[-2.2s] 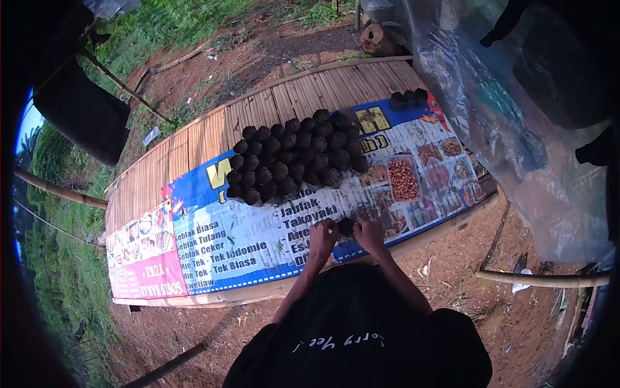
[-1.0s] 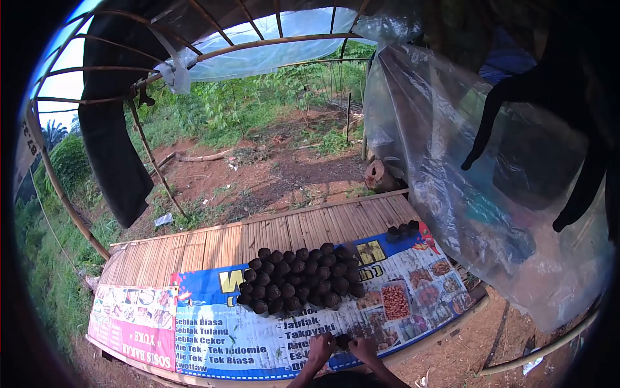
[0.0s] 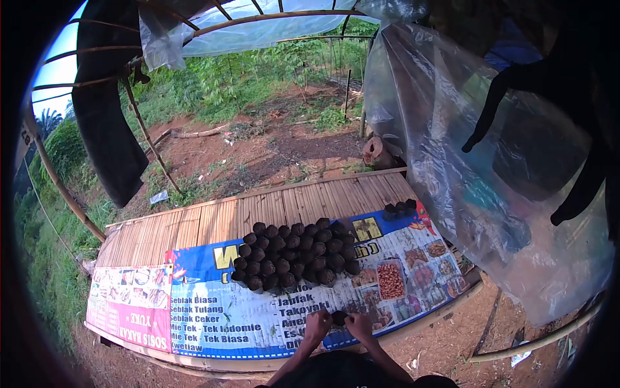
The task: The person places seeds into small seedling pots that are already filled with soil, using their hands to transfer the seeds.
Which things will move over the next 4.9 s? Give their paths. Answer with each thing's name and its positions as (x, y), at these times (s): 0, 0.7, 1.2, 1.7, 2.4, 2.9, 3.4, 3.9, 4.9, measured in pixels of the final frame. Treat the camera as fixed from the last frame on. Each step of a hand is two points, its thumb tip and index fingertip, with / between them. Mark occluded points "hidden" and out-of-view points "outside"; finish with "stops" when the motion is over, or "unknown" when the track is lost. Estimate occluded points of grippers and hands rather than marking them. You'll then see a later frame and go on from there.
right hand: (345, 315)/(349, 318) (343, 322)/(347, 325) (346, 318)/(350, 320) (346, 320)/(351, 321) (347, 320)/(351, 323) (347, 316)/(350, 319) (345, 322)/(350, 328) (346, 321)/(352, 324) (344, 325)/(347, 330)

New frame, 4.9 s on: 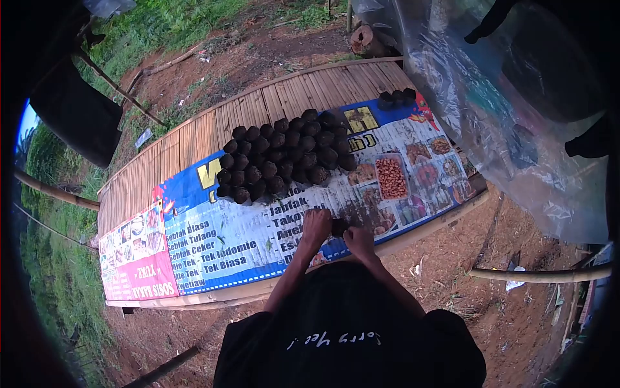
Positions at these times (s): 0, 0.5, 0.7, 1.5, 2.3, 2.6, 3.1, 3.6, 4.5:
left hand: (328, 217)/(328, 219) (329, 221)/(327, 221) (330, 219)/(328, 218) (330, 220)/(327, 220) (330, 224)/(330, 223) (328, 227)/(327, 228) stops

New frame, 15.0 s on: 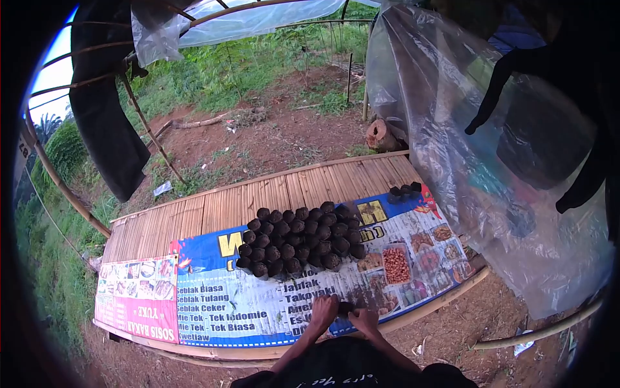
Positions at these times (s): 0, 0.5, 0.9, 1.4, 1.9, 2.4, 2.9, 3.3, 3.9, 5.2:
small black soil-filled seedling pot: (345, 309) (345, 308) (345, 308) (346, 307) (347, 305) (346, 305) (359, 299) (401, 248) (392, 217) (385, 193)
left hand: (337, 302)/(335, 301) (335, 305)/(333, 305) (335, 306)/(334, 305) (340, 303)/(336, 298) (337, 303)/(335, 304) (332, 311)/(329, 303) (347, 310)/(345, 298) (392, 262)/(387, 248) (387, 231)/(382, 219) (388, 227)/(383, 214)
right hand: (347, 313)/(352, 315) (352, 308)/(355, 310) (352, 307)/(356, 309) (347, 310)/(354, 316) (352, 305)/(356, 307) (356, 310)/(360, 302) (355, 309)/(360, 293) (397, 260)/(401, 245) (391, 231)/(392, 218) (418, 233)/(417, 226)

